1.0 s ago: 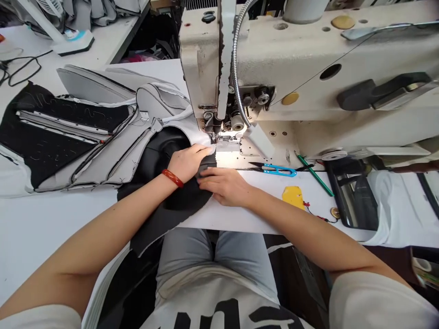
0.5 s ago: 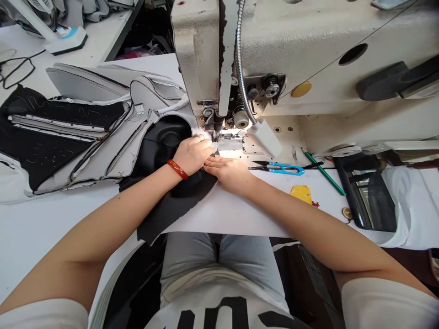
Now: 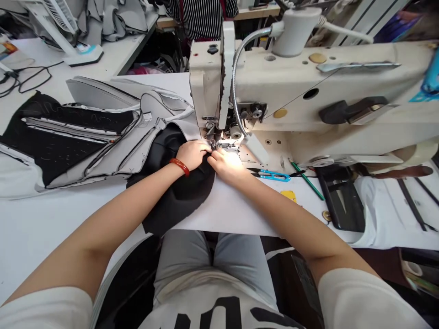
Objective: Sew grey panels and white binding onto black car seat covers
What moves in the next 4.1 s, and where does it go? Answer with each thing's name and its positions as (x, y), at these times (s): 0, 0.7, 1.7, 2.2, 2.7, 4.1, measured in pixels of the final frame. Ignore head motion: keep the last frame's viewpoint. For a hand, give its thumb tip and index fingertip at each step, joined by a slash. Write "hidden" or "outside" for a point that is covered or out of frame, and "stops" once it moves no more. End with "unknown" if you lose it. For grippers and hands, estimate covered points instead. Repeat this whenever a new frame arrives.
black and grey seat cover with white binding: (117, 144) (108, 140) (114, 140) (124, 140) (129, 140) (133, 141)
left hand: (206, 153)/(212, 154) (195, 152)/(204, 153) (200, 166)/(200, 171) (207, 156)/(209, 155) (208, 149)/(206, 158) (211, 149)/(212, 152)
right hand: (214, 163)/(210, 164) (212, 160)/(211, 158) (213, 161)/(209, 166) (217, 168)/(212, 174) (217, 163)/(216, 173) (206, 178)/(206, 166)

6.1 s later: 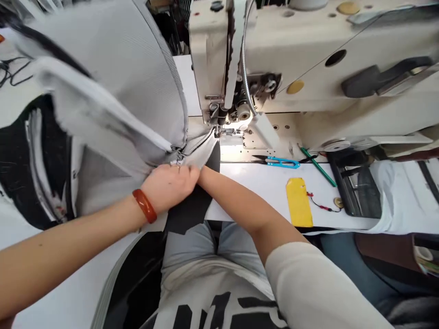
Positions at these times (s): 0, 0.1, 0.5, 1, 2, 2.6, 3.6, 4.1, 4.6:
black and grey seat cover with white binding: (103, 137) (105, 128) (111, 145) (103, 142) (117, 149) (120, 141) (96, 138) (107, 147) (116, 152)
left hand: (178, 161)/(179, 168) (176, 170)/(179, 176) (202, 144)/(215, 142) (188, 133)/(198, 138) (213, 153)/(213, 155) (213, 142)/(212, 148) (182, 153)/(187, 155) (195, 178)/(198, 171) unknown

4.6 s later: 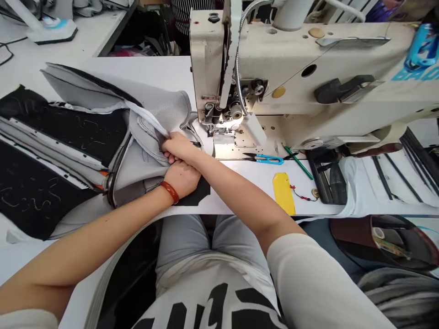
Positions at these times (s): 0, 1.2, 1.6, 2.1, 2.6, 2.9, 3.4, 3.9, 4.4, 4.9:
black and grey seat cover with white binding: (110, 146) (117, 137) (100, 141) (89, 144) (105, 149) (103, 149) (99, 147) (103, 150) (110, 144) (103, 152)
right hand: (163, 148)/(160, 149) (187, 186)/(179, 178) (188, 187)/(179, 177) (179, 190)/(172, 174) (181, 211)/(175, 212) (210, 153)/(206, 156) (166, 140)/(167, 148) (213, 167)/(205, 171) (193, 192)/(190, 191) (202, 148)/(196, 128)

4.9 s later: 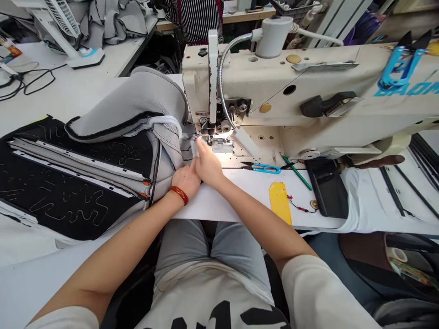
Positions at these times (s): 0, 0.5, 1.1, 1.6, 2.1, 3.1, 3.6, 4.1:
black and grey seat cover with white binding: (113, 160) (112, 157) (123, 148) (131, 144) (134, 141) (137, 139) (136, 140) (107, 137)
left hand: (195, 170)/(197, 168) (197, 170)/(198, 161) (201, 163)/(204, 162) (209, 154)/(207, 157) (208, 150)/(209, 150) (207, 156)/(211, 155) (205, 153)/(209, 154) (193, 134)/(195, 135)
right hand: (200, 157)/(195, 139) (201, 160)/(196, 162) (197, 187)/(194, 186) (197, 180)/(195, 175) (191, 180)/(187, 177) unknown

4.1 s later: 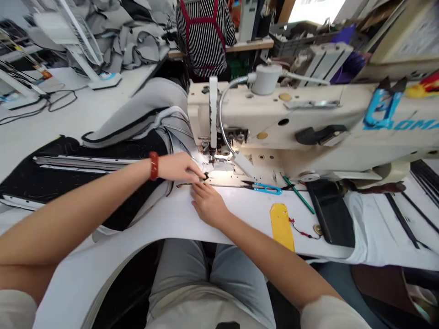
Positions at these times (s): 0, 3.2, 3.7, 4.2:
black seat cover with orange stripe: hidden outside outside (25, 249)
right hand: (192, 199)/(189, 193) (165, 177)/(163, 170) (165, 203)/(159, 197) (144, 188)/(113, 184)

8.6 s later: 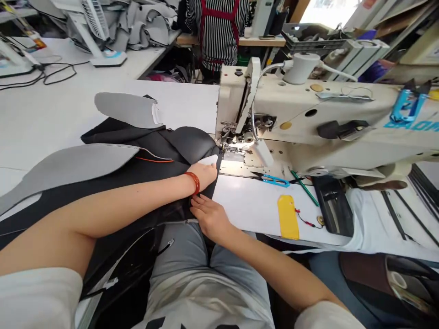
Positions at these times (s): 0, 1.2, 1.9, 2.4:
black seat cover with orange stripe: (117, 178) (143, 166) stops
left hand: (207, 176)/(214, 169) (214, 167)/(220, 164) (219, 161)/(223, 162) (218, 164)/(222, 165)
right hand: (195, 211)/(188, 210) (205, 194)/(201, 195) (210, 186)/(205, 184) (211, 185)/(207, 184)

